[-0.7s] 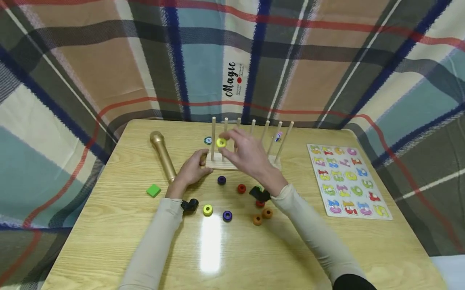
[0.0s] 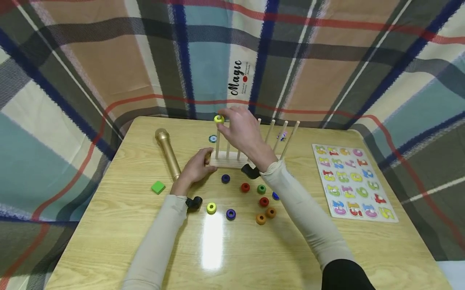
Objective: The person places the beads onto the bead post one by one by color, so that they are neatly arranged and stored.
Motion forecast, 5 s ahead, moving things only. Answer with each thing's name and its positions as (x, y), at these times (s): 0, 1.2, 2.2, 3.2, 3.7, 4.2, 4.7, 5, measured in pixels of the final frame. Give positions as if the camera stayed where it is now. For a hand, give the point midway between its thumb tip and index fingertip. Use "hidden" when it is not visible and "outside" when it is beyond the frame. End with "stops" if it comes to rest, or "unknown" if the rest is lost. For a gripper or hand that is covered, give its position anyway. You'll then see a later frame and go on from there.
yellow bead: (219, 119) (217, 158) stops
yellow bead: (211, 208) (222, 148) (217, 154) stops
red bead: (245, 188) (245, 188) (245, 188) (238, 145) (230, 120) (227, 158) stops
red bead: (264, 201) (264, 201) (264, 201) (264, 201) (264, 201) (264, 201) (259, 185) (256, 175)
right hand: (213, 119) (214, 151) (224, 125) (233, 148) (225, 121) (244, 151) (257, 201) (248, 178)

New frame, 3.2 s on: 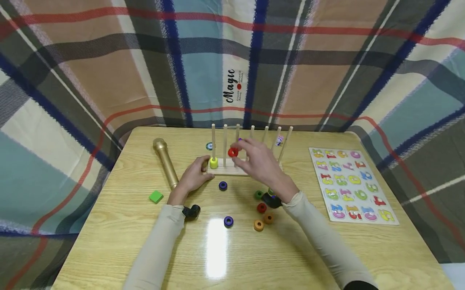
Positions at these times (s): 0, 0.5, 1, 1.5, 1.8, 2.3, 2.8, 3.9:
red bead: (233, 151) (225, 126) (224, 164) stops
red bead: (262, 208) (262, 208) (262, 208) (255, 191) (251, 181) (227, 124) (225, 127) (224, 161)
right hand: (228, 155) (219, 128) (238, 157) (254, 206) (243, 183) (220, 124) (218, 125) (220, 183)

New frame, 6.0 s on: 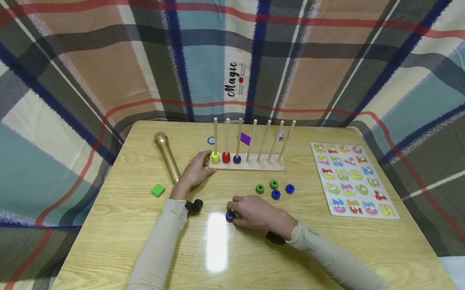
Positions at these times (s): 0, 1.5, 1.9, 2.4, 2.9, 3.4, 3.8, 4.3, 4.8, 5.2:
dark purple bead: (230, 216) (238, 155) stops
green bead: (259, 188) (259, 188) (259, 188) (258, 187) (260, 122) (254, 123) (248, 160) stops
green bead: (274, 184) (274, 184) (274, 184) (274, 184) (274, 184) (274, 184) (274, 184) (271, 180) (260, 129) (255, 122)
right hand: (226, 218) (242, 126) (253, 167) (252, 186) (254, 123) (248, 124) (265, 149) (264, 179) (252, 131) (248, 122)

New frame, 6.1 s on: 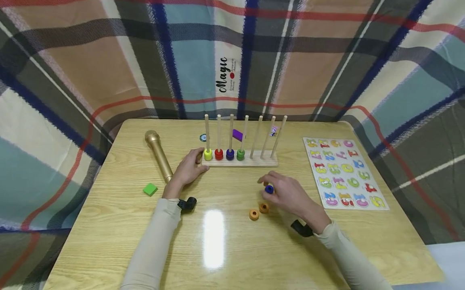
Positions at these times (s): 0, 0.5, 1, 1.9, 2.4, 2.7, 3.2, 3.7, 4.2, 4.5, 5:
orange bead: (264, 208) (263, 195) (266, 119) (251, 157) stops
orange bead: (254, 214) (254, 214) (254, 214) (254, 214) (254, 214) (253, 210) (266, 128) (261, 116) (252, 153) stops
right hand: (255, 186) (256, 195) (259, 120) (255, 127) (248, 216) (247, 211) (259, 129) (256, 118) (259, 123) (261, 163) (261, 191)

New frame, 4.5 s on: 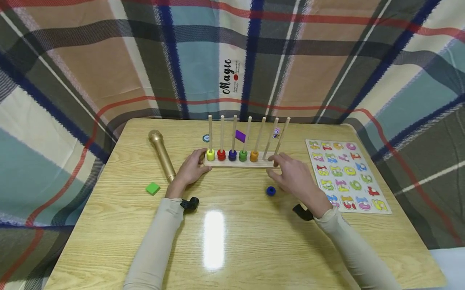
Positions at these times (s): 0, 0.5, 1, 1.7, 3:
blue bead: (270, 191) (269, 192) (283, 123) (278, 119) (265, 157)
blue bead: (285, 185) (285, 185) (285, 185) (285, 185) (281, 151)
right hand: (264, 164) (264, 192) (278, 125) (272, 118) (275, 151)

